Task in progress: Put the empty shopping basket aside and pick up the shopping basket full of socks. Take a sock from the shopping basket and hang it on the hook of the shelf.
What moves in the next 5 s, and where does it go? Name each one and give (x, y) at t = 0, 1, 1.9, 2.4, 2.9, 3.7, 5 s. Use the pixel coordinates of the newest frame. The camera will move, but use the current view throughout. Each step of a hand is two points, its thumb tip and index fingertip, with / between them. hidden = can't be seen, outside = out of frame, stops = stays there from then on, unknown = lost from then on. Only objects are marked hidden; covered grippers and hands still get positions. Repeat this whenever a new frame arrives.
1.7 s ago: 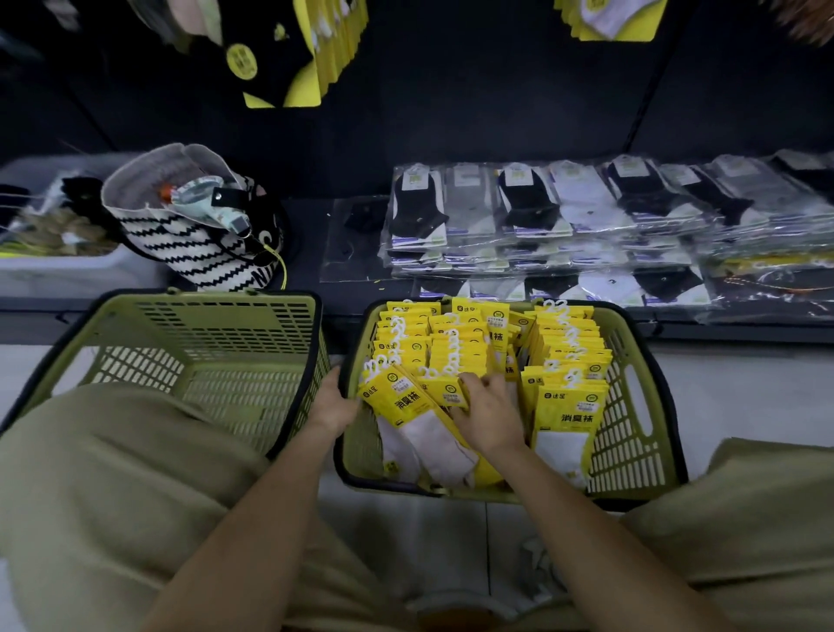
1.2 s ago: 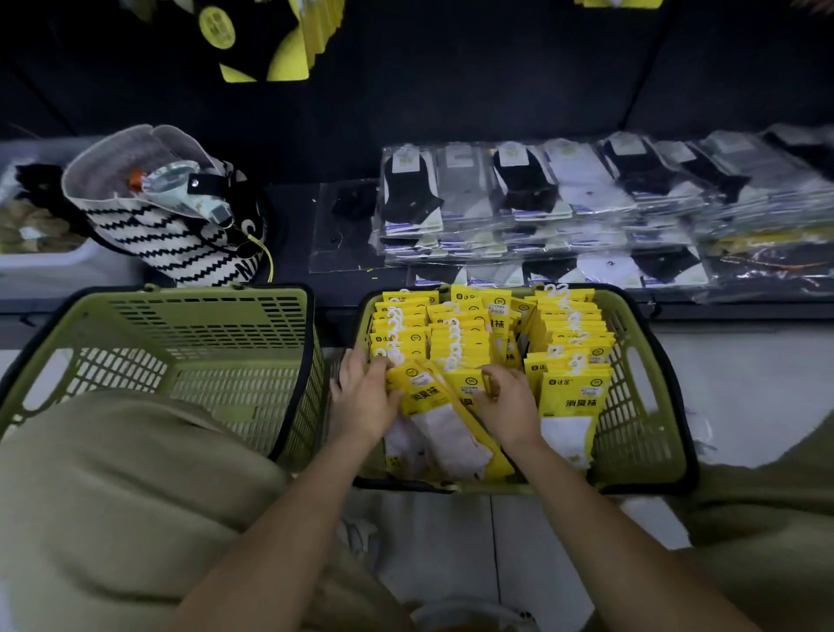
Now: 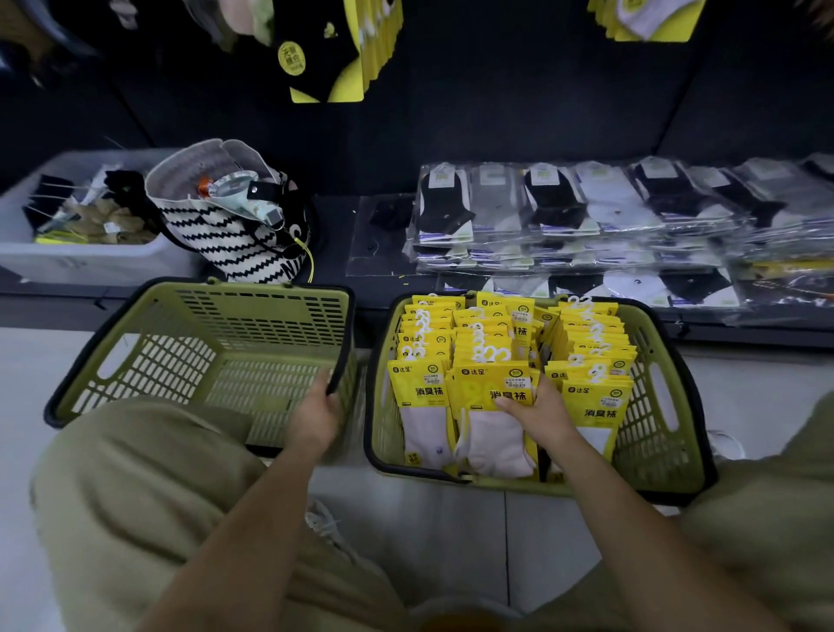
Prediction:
empty green shopping basket: (215, 358) (209, 293) (209, 293) (209, 293) hidden hidden hidden
green shopping basket full of socks: (534, 395) (531, 199) (531, 199) (531, 199) hidden hidden hidden
pale pink socks on yellow card: (495, 420) (525, 306) (517, 125) (494, 66) outside outside hidden
lavender socks on yellow card: hidden (481, 353) (449, 179) (425, 132) (339, 13) outside outside
left hand: (326, 392)/(323, 368) (509, 281)/(493, 264) (503, 105)/(473, 70) (452, 11)/outside outside outside outside
right hand: (494, 399)/(510, 379) (522, 261)/(540, 248) (536, 3)/outside outside outside outside outside

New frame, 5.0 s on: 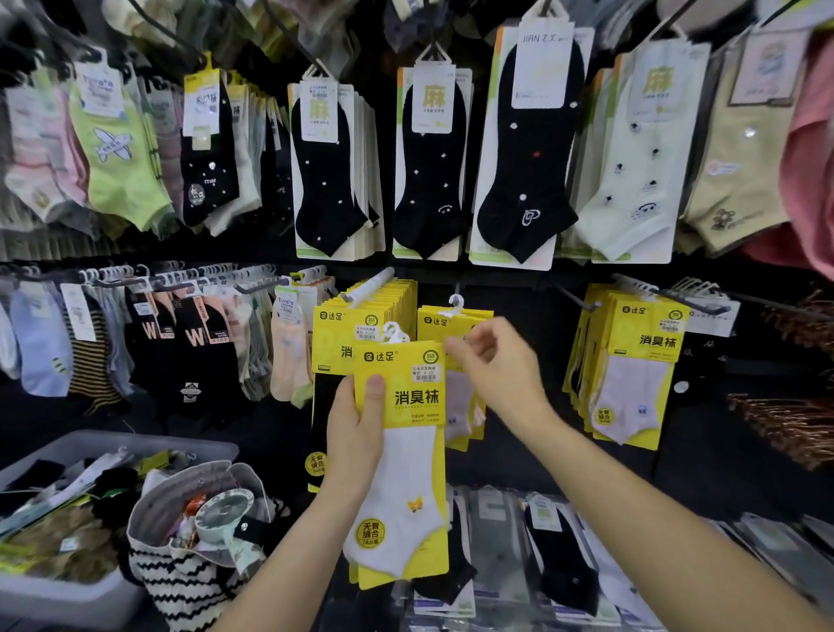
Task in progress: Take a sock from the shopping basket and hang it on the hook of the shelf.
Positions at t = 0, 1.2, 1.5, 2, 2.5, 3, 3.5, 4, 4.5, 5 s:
white butterfly socks on yellow card: (399, 463) (458, 401) (468, 325) hidden hidden hidden hidden hidden hidden hidden
gray socks on yellow card: hidden (385, 452) (428, 452) (470, 417) (460, 397) (463, 321) hidden hidden hidden hidden
cream socks on yellow card: hidden hidden hidden (392, 444) (380, 447) (453, 439) (456, 408) (456, 333) (456, 333) hidden
cream socks on yellow card: hidden hidden hidden hidden hidden (394, 439) (360, 447) (424, 460) (444, 467) (451, 400)
left hand: (378, 374)/(384, 369) (361, 367)/(366, 375) (407, 366)/(410, 364) (362, 367)/(370, 367) (355, 364)/(364, 366) (388, 362)/(398, 366) (328, 381)/(343, 375) (417, 389)/(428, 387) (439, 389)/(446, 379) (429, 371)/(420, 358)
right hand: (441, 346)/(462, 342) (476, 328)/(491, 324) (443, 355)/(455, 354) (493, 324)/(496, 329) (476, 326)/(488, 323) (483, 340)/(486, 360) (481, 323)/(486, 340) (462, 337)/(457, 347) (462, 350)/(459, 355) (464, 296)/(466, 295)

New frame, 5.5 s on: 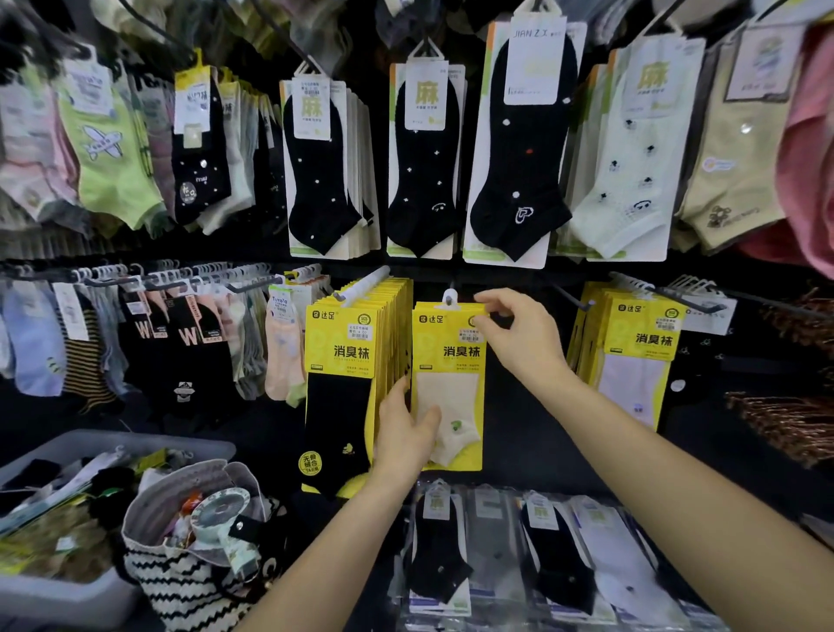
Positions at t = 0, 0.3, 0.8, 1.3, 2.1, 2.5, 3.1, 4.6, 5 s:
white butterfly socks on yellow card: hidden hidden outside outside outside outside (532, 631) (454, 396) (461, 418)
white butterfly socks on yellow card: hidden hidden hidden hidden hidden hidden hidden (376, 448) (399, 457)
left hand: (433, 405)/(406, 375) (437, 554)/(412, 525) outside outside outside outside (502, 508)/(483, 477) (362, 347)/(352, 329) (381, 354)/(377, 338)
right hand: (476, 315)/(471, 296) (507, 518)/(500, 506) outside outside outside outside (536, 496)/(541, 489) (472, 326)/(497, 320) (433, 348)/(444, 361)

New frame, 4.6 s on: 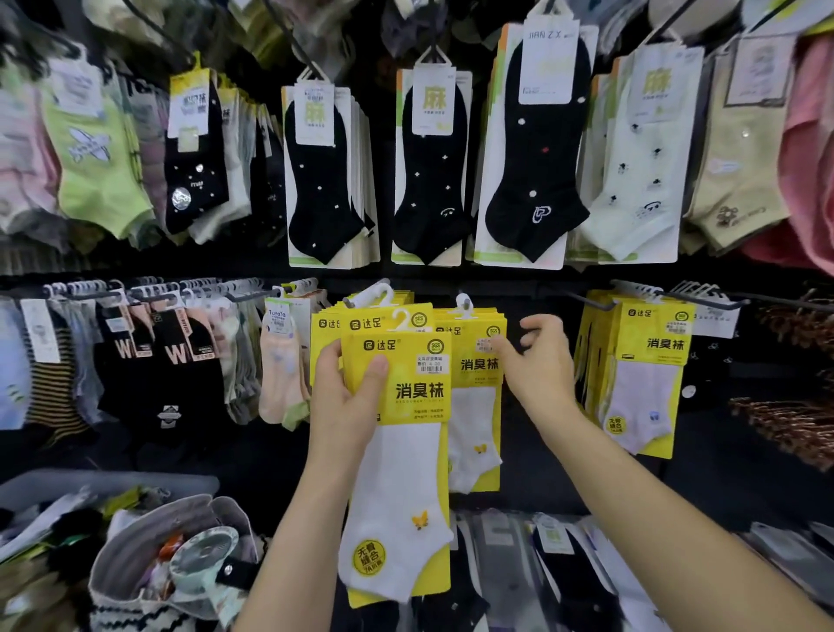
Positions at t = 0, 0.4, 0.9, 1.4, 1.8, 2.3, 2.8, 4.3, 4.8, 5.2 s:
white butterfly socks on yellow card: (474, 407) (488, 429) hidden hidden hidden hidden hidden hidden hidden hidden
white butterfly socks on yellow card: (397, 466) (423, 475) (481, 422) (478, 411) (488, 327) hidden hidden hidden hidden hidden
plain black socks on yellow card: hidden hidden (371, 466) (408, 467) (446, 467) (472, 425) (482, 432) hidden hidden hidden
gray socks on yellow card: hidden hidden hidden hidden (391, 440) (370, 438) (415, 441) hidden hidden hidden
black socks on yellow card: hidden hidden hidden hidden hidden hidden hidden (468, 443) (466, 441) (469, 419)
left hand: (379, 355)/(366, 336) (400, 361)/(395, 345) (335, 350)/(342, 340) (385, 352)/(383, 343) (387, 355)/(387, 345) (336, 346)/(340, 342) (384, 351)/(384, 344) (446, 367)/(437, 343) (444, 375)/(429, 349) (455, 371)/(434, 340)
right hand: (490, 332)/(514, 325) (454, 354)/(465, 368) (507, 322)/(509, 328) (488, 333)/(505, 332) (480, 354)/(488, 373) (492, 325)/(501, 341) (470, 339)/(474, 350) (502, 338)/(499, 344) (487, 336)/(493, 353) (476, 360)/(491, 333)

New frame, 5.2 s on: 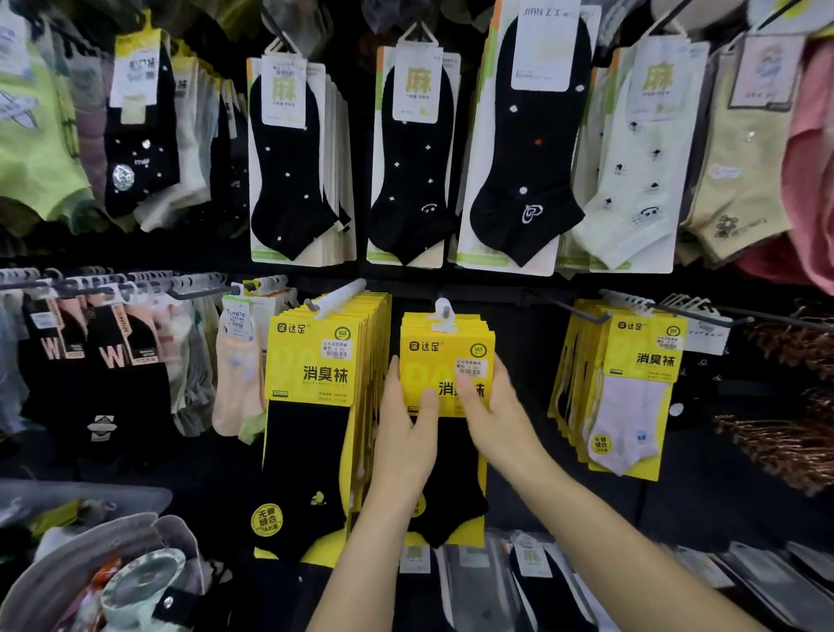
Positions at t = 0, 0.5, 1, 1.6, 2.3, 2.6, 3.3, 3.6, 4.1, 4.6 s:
black socks on yellow card: (446, 437) (441, 418) (431, 433) (431, 433) (431, 433) (431, 433) (431, 433) (431, 433) (431, 433) hidden
black socks with small emblem on yellow card: hidden hidden hidden outside outside outside outside outside (530, 511) (467, 434)
lavender socks on yellow card: hidden hidden hidden hidden hidden hidden outside outside (447, 509) (345, 439)
left hand: (431, 385)/(410, 349) (422, 373)/(412, 342) (436, 504)/(385, 474) outside outside outside outside (519, 588)/(518, 580) (426, 394)/(422, 388) (298, 324)/(296, 331)
right hand: (455, 373)/(473, 343) (447, 364)/(470, 336) (532, 587)/(536, 524) outside outside outside outside (585, 594)/(609, 610) (538, 390)/(537, 384) (470, 336)/(472, 341)

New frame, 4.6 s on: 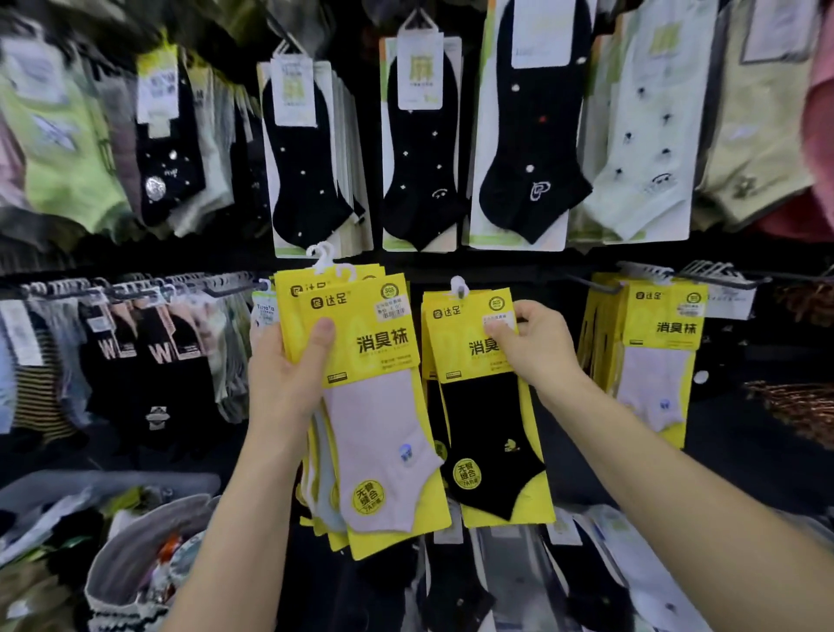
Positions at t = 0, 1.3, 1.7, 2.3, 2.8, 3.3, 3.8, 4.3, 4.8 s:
black socks with small emblem on yellow card: (487, 407) (429, 350) hidden hidden hidden hidden hidden hidden hidden
lavender socks on yellow card: (374, 414) (480, 422) (463, 412) hidden hidden hidden hidden hidden hidden
gray socks on yellow card: (322, 463) (363, 413) (366, 420) (461, 447) (471, 457) (471, 460) (465, 459) (463, 459) (452, 426)
white butterfly socks on yellow card: hidden hidden hidden (395, 450) (399, 441) (417, 352) (414, 353) (405, 359) (345, 418)
left hand: (324, 312)/(322, 319) (323, 315)/(345, 318) (336, 318)/(353, 331) (387, 342)/(410, 356) (384, 343)/(399, 367) (451, 371)/(433, 362) (446, 376)/(430, 362) (434, 375)/(419, 359) (301, 336)/(317, 328)
right hand: (486, 314)/(488, 319) (501, 317)/(509, 331) (487, 320)/(504, 327) (471, 326)/(485, 341) (488, 331)/(499, 346) (501, 316)/(500, 324) (480, 330)/(485, 336) (474, 310)/(475, 319) (465, 279)/(462, 286)

